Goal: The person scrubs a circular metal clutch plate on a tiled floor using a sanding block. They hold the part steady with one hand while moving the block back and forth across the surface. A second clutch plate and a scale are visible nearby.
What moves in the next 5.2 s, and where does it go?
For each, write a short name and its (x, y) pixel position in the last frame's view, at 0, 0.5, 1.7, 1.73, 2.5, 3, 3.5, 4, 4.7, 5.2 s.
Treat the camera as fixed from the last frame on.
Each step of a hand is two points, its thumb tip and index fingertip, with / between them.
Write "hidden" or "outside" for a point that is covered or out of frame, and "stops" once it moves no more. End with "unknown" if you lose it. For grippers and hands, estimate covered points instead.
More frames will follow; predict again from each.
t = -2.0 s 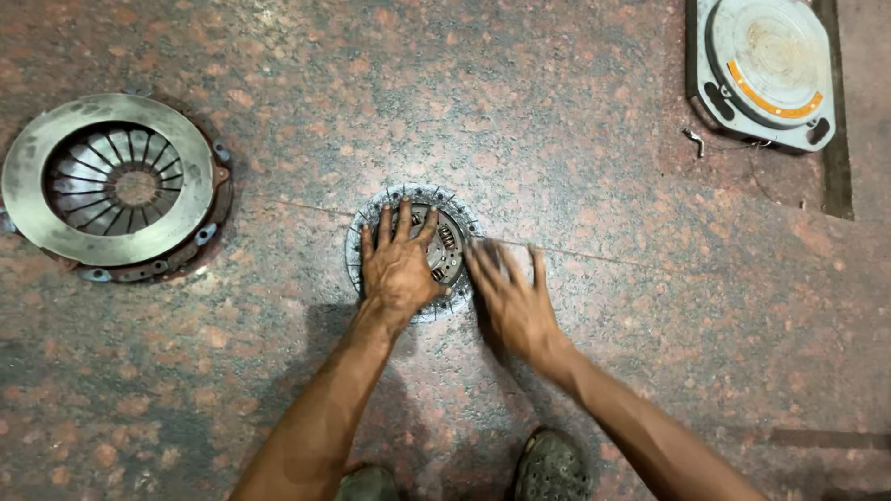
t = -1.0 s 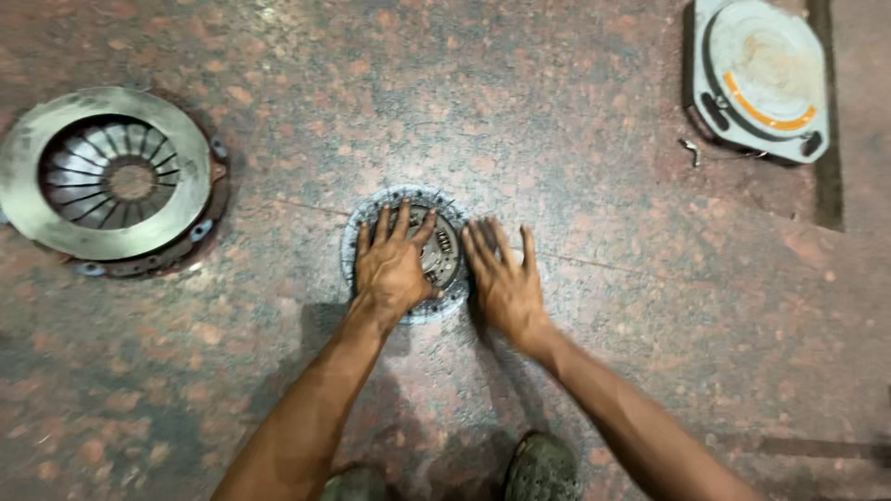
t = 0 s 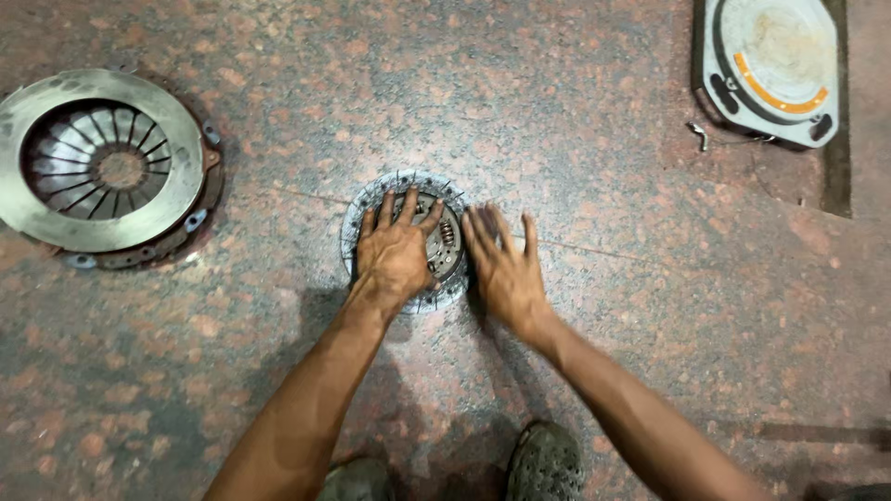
round clutch friction disc with springs: (408, 241) (413, 244) (410, 217) (412, 217) (412, 217) (412, 217) (398, 222) (400, 230) stops
dark piece of sandpaper: hidden hidden (471, 265) (474, 264) (468, 243) (476, 243) (464, 233) hidden hidden hidden
left hand: (440, 286)/(441, 199) (441, 290)/(440, 203) (458, 274)/(443, 217) (460, 276)/(443, 222) (479, 258)/(461, 222) (494, 252)/(444, 244) (455, 254)/(387, 177) (433, 271)/(401, 179) (426, 279)/(406, 184) (424, 275)/(411, 180)
right hand: (493, 272)/(470, 216) (493, 291)/(469, 242) (489, 276)/(490, 248) (490, 275)/(491, 245) (497, 255)/(484, 240) (494, 270)/(489, 247) (476, 273)/(453, 246) (481, 273)/(450, 250) (481, 278)/(454, 252) (485, 264)/(455, 240)

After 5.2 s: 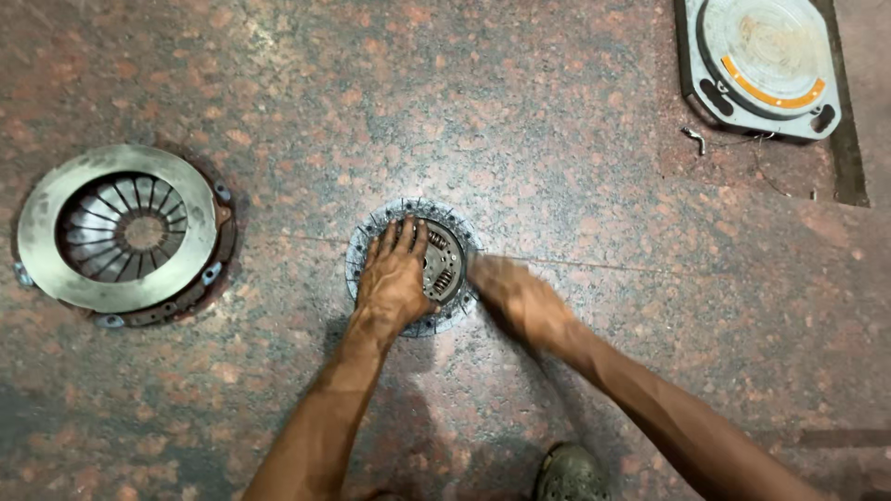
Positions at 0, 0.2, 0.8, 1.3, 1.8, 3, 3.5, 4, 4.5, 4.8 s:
dark piece of sandpaper: hidden hidden hidden hidden hidden (501, 285) (495, 273) (497, 249) (501, 267) (499, 243)
left hand: (440, 309)/(419, 219) (437, 310)/(418, 216) (435, 309)/(419, 215) (435, 315)/(420, 222) (429, 312)/(421, 223) (465, 293)/(431, 220) (460, 285)/(420, 212) (459, 292)/(411, 212) stops
right hand: (501, 291)/(469, 271) (497, 308)/(469, 284) (495, 305)/(469, 282) (496, 290)/(468, 266) (495, 299)/(466, 271) (498, 335)/(475, 284) (489, 326)/(471, 277) (501, 303)/(475, 251) (504, 314)/(475, 264) (502, 298)/(470, 250)

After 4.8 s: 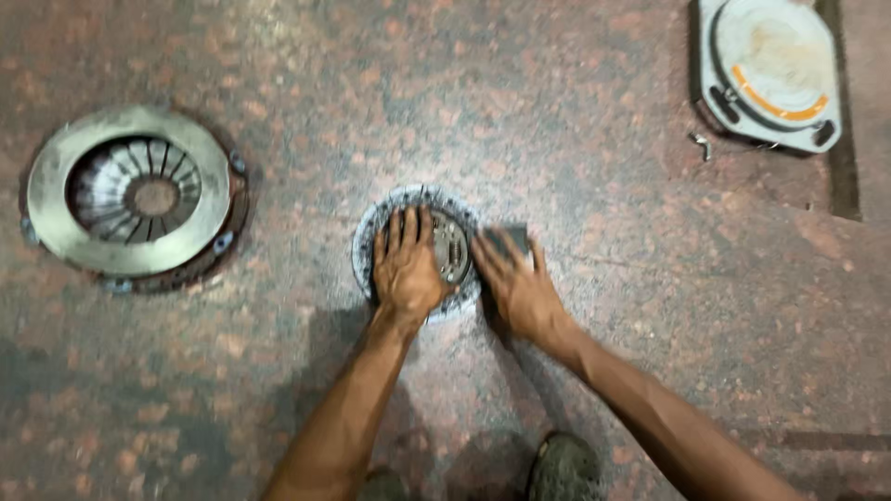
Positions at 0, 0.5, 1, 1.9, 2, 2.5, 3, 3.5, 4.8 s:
dark piece of sandpaper: (504, 244) (501, 271) (505, 252) (508, 266) (506, 246) (506, 269) (506, 260) (500, 239) (503, 257)
left hand: (458, 288)/(419, 208) (455, 294)/(418, 210) (463, 289)/(420, 206) (464, 290)/(411, 213) (463, 292)/(409, 217) (464, 295)/(409, 215) (461, 298)/(416, 216) (460, 301)/(417, 216) (429, 302)/(440, 219)
right hand: (503, 299)/(475, 248) (501, 316)/(472, 269) (507, 302)/(479, 249) (522, 314)/(480, 263) (512, 302)/(485, 247) (505, 319)/(479, 270) (510, 312)/(479, 262) (512, 291)/(472, 247) (505, 307)/(472, 258)

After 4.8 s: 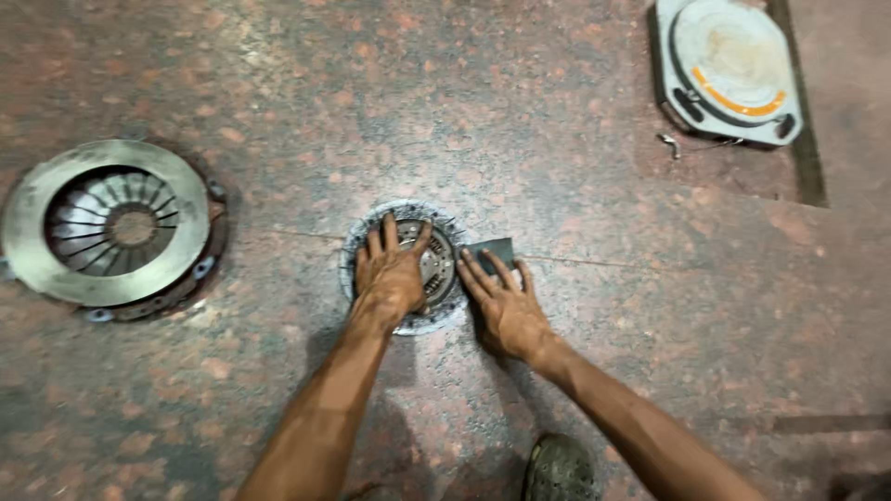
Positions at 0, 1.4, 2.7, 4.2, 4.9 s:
dark piece of sandpaper: (489, 257) (491, 243) (498, 274) (491, 269) (489, 269)
left hand: (417, 306)/(425, 224) (452, 297)/(408, 216) (441, 307)/(421, 220) (414, 281)/(431, 219) (405, 286)/(428, 228)
right hand: (494, 307)/(459, 261) (489, 302)/(467, 249) (512, 326)/(469, 277) (501, 325)/(460, 283) (490, 323)/(456, 276)

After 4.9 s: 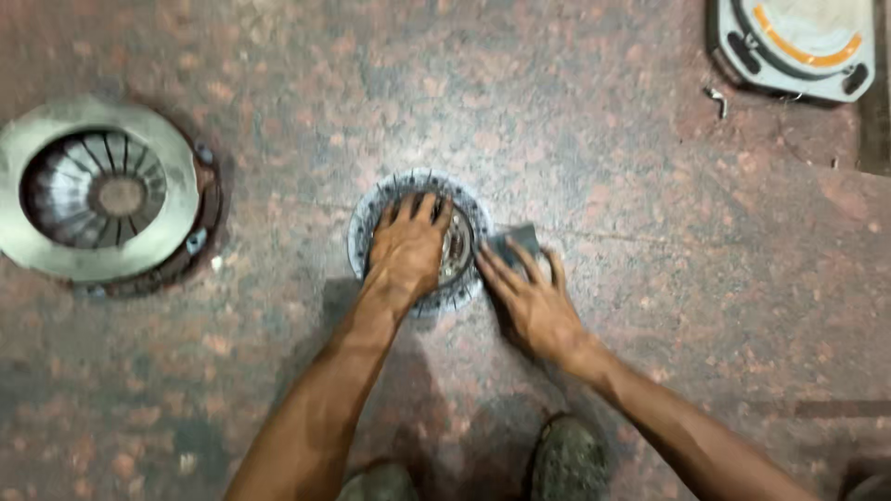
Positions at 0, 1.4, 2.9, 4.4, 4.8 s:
dark piece of sandpaper: (511, 246) (512, 253) (509, 223) (513, 239) (509, 264)
left hand: (421, 262)/(446, 200) (455, 291)/(442, 197) (454, 306)/(445, 216) (447, 296)/(445, 209) (430, 309)/(451, 224)
right hand: (509, 304)/(476, 253) (515, 306)/(478, 258) (511, 283)/(485, 227) (514, 301)/(481, 253) (528, 304)/(475, 261)

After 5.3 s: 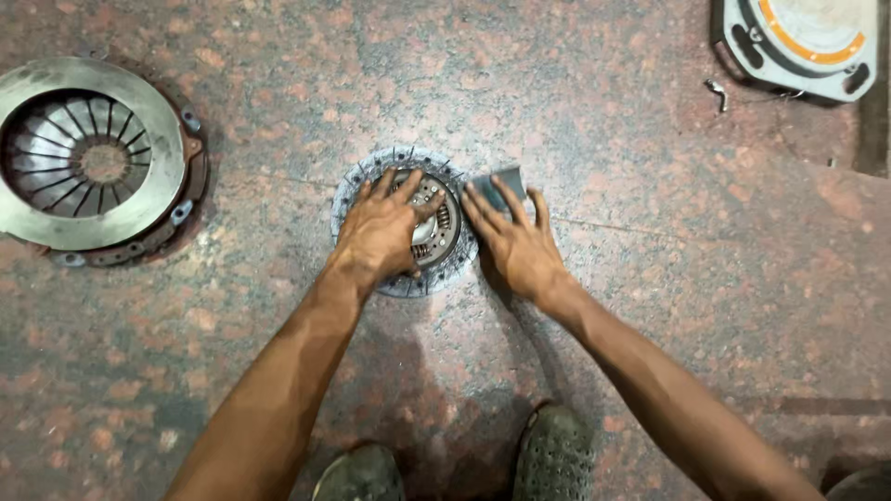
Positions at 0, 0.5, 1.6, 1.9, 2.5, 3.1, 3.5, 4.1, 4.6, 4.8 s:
dark piece of sandpaper: (496, 189) (502, 238) (492, 225) (500, 251) (495, 236) (496, 222) (492, 234) (492, 244) (497, 210) (494, 240)
left hand: (415, 280)/(445, 196) (414, 287)/(444, 208) (408, 284)/(442, 210) (417, 283)/(445, 213) (451, 264)/(412, 171) (442, 266)/(420, 174) (442, 277)/(418, 181) (442, 284)/(420, 189) (441, 284)/(422, 189) (443, 270)/(425, 185)
right hand: (508, 239)/(472, 195) (521, 279)/(468, 241) (502, 286)/(461, 245) (511, 283)/(463, 243) (518, 281)/(460, 238) (505, 284)/(465, 250) (505, 277)/(460, 242) (519, 289)/(456, 251) (509, 261)/(471, 224) (511, 280)/(464, 250)

